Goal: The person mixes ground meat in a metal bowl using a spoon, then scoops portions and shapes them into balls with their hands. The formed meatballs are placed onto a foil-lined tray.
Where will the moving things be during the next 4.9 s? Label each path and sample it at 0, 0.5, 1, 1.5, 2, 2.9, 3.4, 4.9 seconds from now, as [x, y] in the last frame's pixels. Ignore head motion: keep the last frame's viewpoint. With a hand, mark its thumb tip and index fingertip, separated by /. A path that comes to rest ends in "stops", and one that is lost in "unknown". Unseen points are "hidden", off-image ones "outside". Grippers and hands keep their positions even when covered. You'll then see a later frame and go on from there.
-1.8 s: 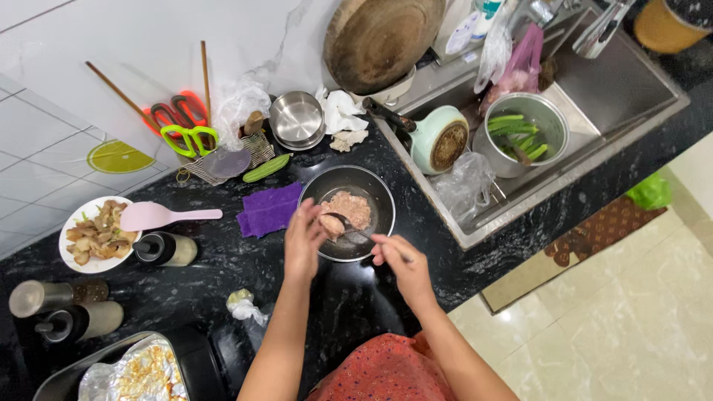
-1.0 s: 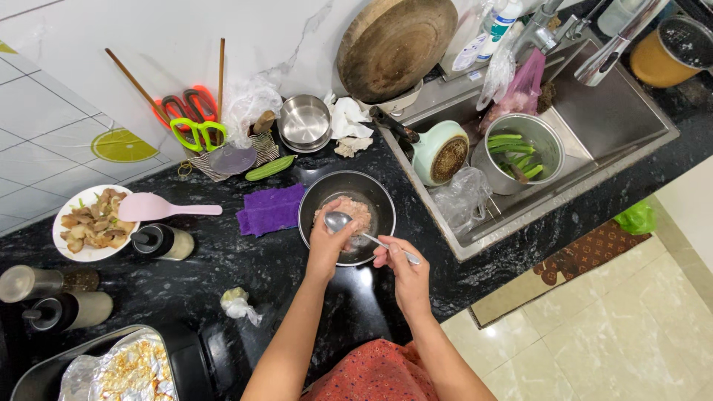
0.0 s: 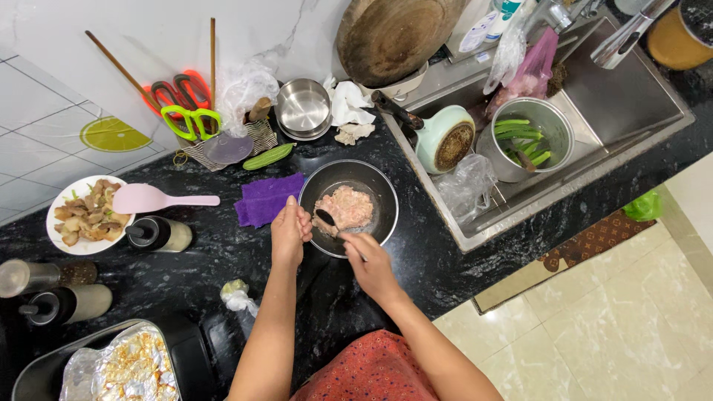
metal spoon: [334, 227] [326, 243] [366, 228] [405, 218] [410, 221] [400, 220] [386, 217] [401, 202]
left hand: [291, 197]/[300, 214] [283, 201]/[300, 212] [324, 207]/[327, 201] [325, 196]/[332, 215] [312, 192]/[341, 207] [317, 191]/[331, 199] [304, 192]/[332, 193] [301, 190]/[332, 205]
right hand: [348, 246]/[343, 235] [341, 261]/[337, 253] [395, 238]/[381, 233] [431, 234]/[420, 224] [440, 239]/[427, 230] [436, 235]/[422, 227] [425, 228]/[411, 221] [443, 215]/[428, 208]

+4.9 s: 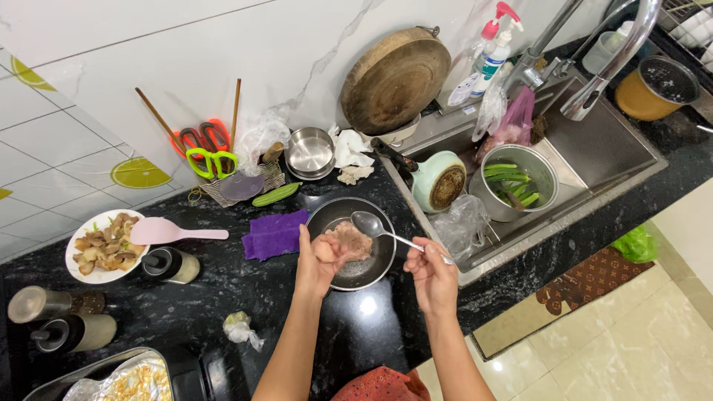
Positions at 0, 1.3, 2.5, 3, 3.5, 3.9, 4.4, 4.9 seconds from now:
metal spoon: [392, 235] [349, 250] [112, 388] [195, 311] [201, 292] [203, 286] [216, 304] [227, 299]
foil-lined air fryer basket: [114, 378] [114, 378] [114, 378] [123, 394] [168, 341] stops
raw meatball: [324, 251] [319, 250] hidden hidden [220, 336] [208, 344] hidden hidden
left hand: [302, 226]/[330, 240] [289, 236]/[312, 228] outside/[78, 400] [164, 331]/[170, 330] [221, 317]/[228, 319] [206, 321]/[213, 328] [199, 322]/[197, 294] [181, 338]/[197, 309]
right hand: [431, 246]/[417, 241] [384, 250]/[374, 247] [129, 377]/[124, 375] [205, 314]/[203, 313] [217, 290]/[213, 287] [211, 283]/[209, 280] [225, 300]/[223, 298] [244, 293]/[238, 292]

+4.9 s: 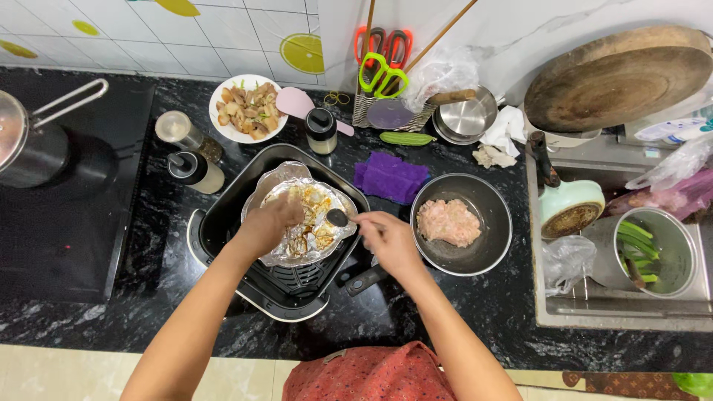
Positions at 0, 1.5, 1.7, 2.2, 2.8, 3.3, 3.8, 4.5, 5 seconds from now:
metal spoon: [345, 219] [441, 249] [439, 255] [463, 259] [462, 269] [473, 263] [448, 250] [511, 266] [475, 262]
raw meatball: hidden hidden hidden [440, 251] [442, 252] [441, 253] [434, 236] [441, 237] [445, 231]
left hand: [278, 225]/[300, 208] [410, 219]/[416, 219] [408, 218]/[415, 217] [409, 216]/[416, 214] [409, 215]/[416, 213] [409, 215]/[417, 213] [398, 210]/[407, 204] [444, 221]/[454, 221] [433, 212]/[447, 215]
right hand: [363, 223]/[356, 218] [445, 279]/[444, 263] [454, 283]/[451, 272] [466, 285]/[465, 271] [470, 287]/[467, 275] [486, 285]/[481, 276] [473, 272]/[461, 262] [523, 295]/[519, 279] [479, 296]/[480, 282]

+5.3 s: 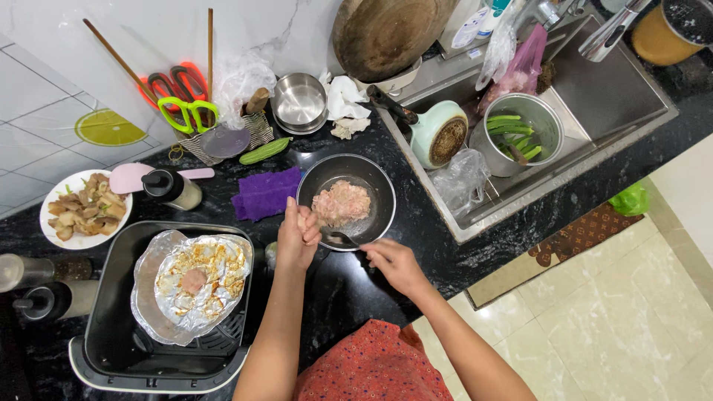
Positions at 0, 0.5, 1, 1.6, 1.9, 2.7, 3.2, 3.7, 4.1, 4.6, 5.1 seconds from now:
metal spoon: [346, 241] [361, 226] [390, 212] [400, 214] [396, 215] [364, 223] [382, 215] [373, 218] [354, 229] [371, 223] [372, 217]
raw meatball: [311, 231] [324, 218] [321, 211] [324, 206] [319, 213] [328, 216] [312, 216] [317, 219] [316, 225] [321, 206] [323, 211]
left hand: [287, 197]/[305, 212] [328, 209]/[325, 199] [312, 190]/[320, 196] [302, 191]/[321, 190] [292, 189]/[322, 191] [305, 190]/[335, 187] [294, 192]/[315, 205] [298, 194]/[324, 186] [290, 196]/[323, 191] [306, 198]/[323, 188] [305, 197]/[328, 195]
right hand: [370, 253]/[364, 248] [384, 231]/[374, 229] [415, 228]/[402, 221] [433, 229]/[419, 221] [434, 230]/[421, 224] [401, 232]/[387, 228] [421, 225]/[406, 222] [412, 225]/[398, 223] [394, 233]/[379, 231] [411, 231]/[397, 228] [410, 221]/[396, 218]

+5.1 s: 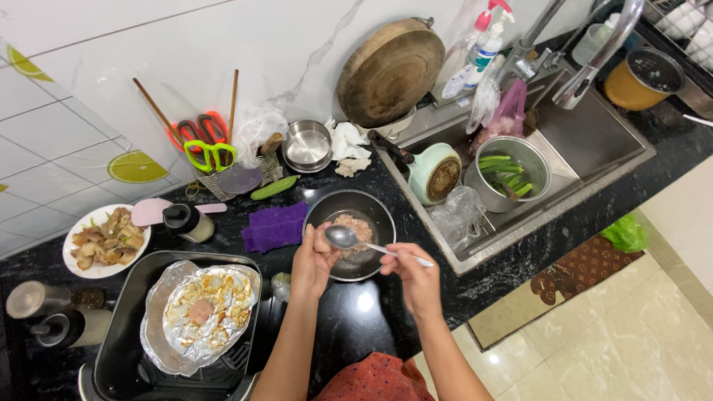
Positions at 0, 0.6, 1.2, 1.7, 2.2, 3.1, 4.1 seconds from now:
metal spoon: [369, 245] [380, 242] [363, 250] [350, 249] [371, 238] [374, 234] [355, 254]
left hand: [306, 228]/[327, 226] [292, 223]/[320, 231] [302, 226]/[328, 222] [289, 227]/[320, 220] [309, 226]/[323, 219] [300, 228]/[325, 220] [294, 232]/[328, 227]
right hand: [403, 248]/[390, 246] [418, 251]/[405, 246] [396, 253]/[383, 250] [387, 258]/[375, 254] [408, 248]/[396, 243] [407, 246]/[395, 242] [395, 255]/[383, 252]

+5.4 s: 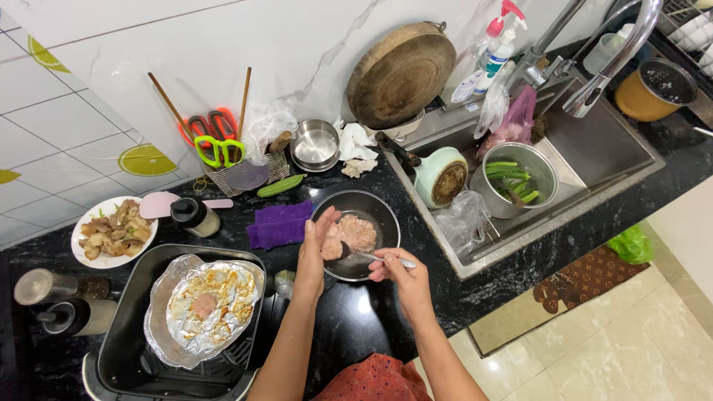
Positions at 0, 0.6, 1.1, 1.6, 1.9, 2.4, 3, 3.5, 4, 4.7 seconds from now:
metal spoon: [363, 255] [370, 247] [363, 260] [363, 257] [363, 257] [360, 256] [391, 253] [388, 259] [395, 257] [371, 257]
raw meatball: [331, 247] [322, 252] [321, 255] [318, 258] [318, 258] [312, 260] hidden hidden [191, 337] hidden
left hand: [304, 221]/[328, 210] [303, 227]/[323, 237] [291, 225]/[327, 209] [286, 224]/[328, 208] [292, 222]/[332, 210] [274, 229]/[320, 208] [201, 277]/[212, 276] [197, 332]/[182, 316] [191, 342]/[184, 330] [241, 310]/[236, 303]
right hand: [389, 256]/[377, 256] [402, 269]/[392, 260] [407, 260]/[392, 260] [404, 261]/[387, 260] [401, 260]/[385, 260] [403, 257]/[389, 257] [432, 258]/[420, 256] [429, 261]/[417, 258] [435, 260]/[424, 261] [398, 273]/[391, 261]

